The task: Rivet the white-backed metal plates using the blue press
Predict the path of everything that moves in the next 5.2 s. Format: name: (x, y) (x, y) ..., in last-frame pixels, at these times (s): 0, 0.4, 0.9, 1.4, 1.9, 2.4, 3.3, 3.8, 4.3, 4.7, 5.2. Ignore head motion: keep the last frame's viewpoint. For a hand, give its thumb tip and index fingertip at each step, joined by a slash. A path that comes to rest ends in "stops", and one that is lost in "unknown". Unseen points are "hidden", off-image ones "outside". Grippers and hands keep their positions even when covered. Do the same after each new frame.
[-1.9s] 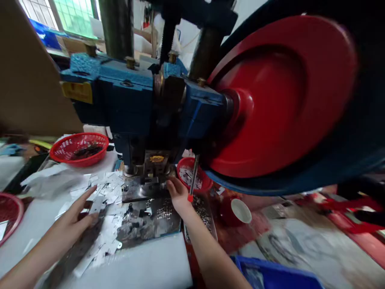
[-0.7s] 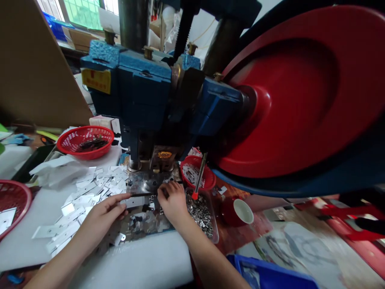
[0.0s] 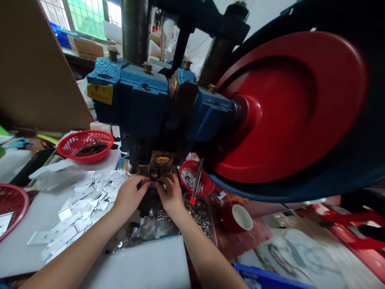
white-backed metal plate: (152, 184) (153, 178) (152, 180) (137, 203) (124, 209) (152, 178) (152, 182) stops
small dark metal clip: hidden hidden hidden hidden hidden hidden hidden (132, 210) (128, 203) (129, 204) (137, 188)
left hand: (148, 181)/(150, 180) (148, 178)/(153, 172) (147, 181)/(149, 177) (131, 207)/(134, 195) (113, 208)/(120, 198) (148, 180)/(151, 179) (121, 210)/(124, 206) (133, 210)/(131, 212) (127, 203)/(126, 202) (127, 204)/(128, 203) (136, 187)/(137, 187)
right hand: (158, 183)/(156, 181) (158, 178)/(155, 174) (159, 182)/(155, 178) (149, 204)/(139, 205) (141, 208)/(130, 206) (158, 181)/(156, 180) (167, 190)/(163, 189) (173, 193)/(169, 192) (166, 196)/(165, 197) (169, 190)/(166, 192) (154, 184)/(151, 183)

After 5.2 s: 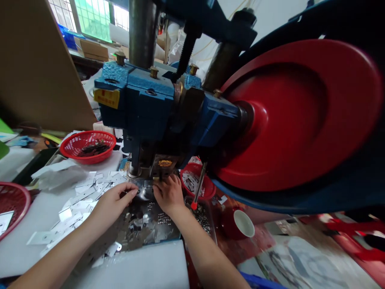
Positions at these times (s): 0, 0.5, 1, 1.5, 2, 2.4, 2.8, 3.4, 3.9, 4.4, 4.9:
white-backed metal plate: hidden hidden hidden hidden hidden hidden hidden hidden (127, 207) (136, 203) (141, 203)
small dark metal clip: (138, 190) (150, 182) (153, 182) (154, 182) (155, 181) hidden hidden hidden hidden hidden hidden
left hand: (137, 189)/(138, 189) (147, 179)/(147, 179) (149, 179)/(150, 179) (151, 179)/(151, 179) (148, 176)/(149, 174) (122, 186)/(123, 183) (115, 207)/(117, 203) (122, 215)/(121, 216) (125, 209)/(129, 199) (132, 209)/(136, 196) (140, 209)/(142, 198)
right hand: (155, 187)/(153, 186) (152, 189)/(151, 187) (158, 183)/(154, 184) (156, 191)/(154, 185) (164, 187)/(161, 182) (206, 203)/(189, 196) (185, 192)/(177, 188) (182, 192)/(180, 186) (157, 201)/(153, 204) (157, 181)/(155, 180) (151, 207)/(147, 207)

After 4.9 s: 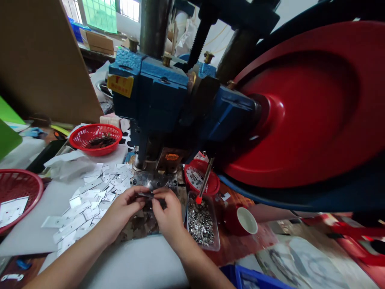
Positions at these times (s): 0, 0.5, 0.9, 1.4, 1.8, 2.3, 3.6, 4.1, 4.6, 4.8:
white-backed metal plate: (146, 195) (157, 191) (159, 174) stops
small dark metal clip: hidden hidden hidden hidden (144, 205) (143, 200) (157, 175) (156, 175) hidden hidden
left hand: (146, 200)/(147, 190) (151, 192)/(154, 191) (154, 174)/(157, 170) (146, 184)/(147, 184) (145, 205)/(145, 204) (141, 202)/(144, 201) (154, 174)/(155, 173) (152, 173)/(154, 169) (126, 201)/(130, 197) (128, 203)/(129, 201)
right hand: (156, 199)/(152, 199) (162, 191)/(159, 190) (163, 176)/(161, 171) (173, 182)/(170, 181) (177, 192)/(172, 191) (174, 192)/(170, 194) (162, 183)/(159, 177) (161, 182)/(158, 177) unknown

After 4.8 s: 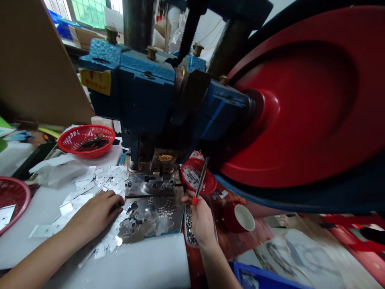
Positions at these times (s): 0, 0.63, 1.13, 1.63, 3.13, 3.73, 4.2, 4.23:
white-backed metal plate: (155, 179) (164, 184) (183, 175) hidden hidden hidden hidden hidden
white-backed metal plate: hidden hidden (128, 205) (131, 205) (141, 200) (151, 189) (155, 176) (154, 175)
left hand: (122, 207)/(124, 204) (124, 199)/(123, 203) (128, 206)/(131, 198) (126, 201)/(131, 198) (139, 206)/(145, 195) (147, 189)/(148, 187) (151, 174)/(155, 169) (151, 174)/(155, 169)
right hand: (199, 199)/(187, 193) (184, 186)/(178, 181) (177, 176)/(174, 176) (186, 181)/(184, 176) (153, 194)/(149, 189) (156, 190)/(154, 188) (159, 176)/(158, 171) (159, 176)/(158, 172)

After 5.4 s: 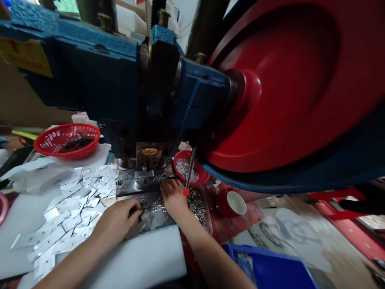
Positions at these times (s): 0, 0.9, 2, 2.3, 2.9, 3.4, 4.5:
white-backed metal plate: hidden hidden hidden hidden hidden (106, 179) (127, 194)
small dark metal clip: (141, 207) (139, 174) (143, 172) hidden hidden hidden hidden
left hand: (139, 209)/(140, 210) (133, 172)/(135, 171) (136, 168)/(138, 165) (104, 174)/(106, 171) (94, 184)/(96, 181) (111, 179)/(108, 175) (121, 191)/(124, 186)
right hand: (162, 187)/(159, 188) (142, 183)/(141, 177) (151, 177)/(148, 173) (188, 183)/(176, 180) (157, 174)/(156, 170) (177, 178)/(176, 173) (149, 177)/(145, 176)

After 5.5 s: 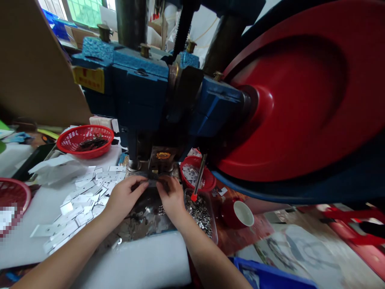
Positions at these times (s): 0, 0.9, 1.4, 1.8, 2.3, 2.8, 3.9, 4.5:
small dark metal clip: hidden hidden (150, 208) (147, 202) (145, 180) (152, 177) hidden hidden
left hand: (146, 182)/(147, 181) (142, 196)/(144, 195) (149, 209)/(150, 207) (142, 204)/(148, 201) (141, 180)/(140, 178) (148, 173)/(148, 172) (120, 180)/(121, 177) (151, 192)/(154, 177)
right hand: (159, 183)/(156, 180) (176, 184)/(173, 182) (170, 193)/(167, 190) (168, 184)/(164, 185) (152, 183)/(151, 178) (158, 183)/(156, 172) (204, 198)/(186, 190) (201, 197)/(184, 192)

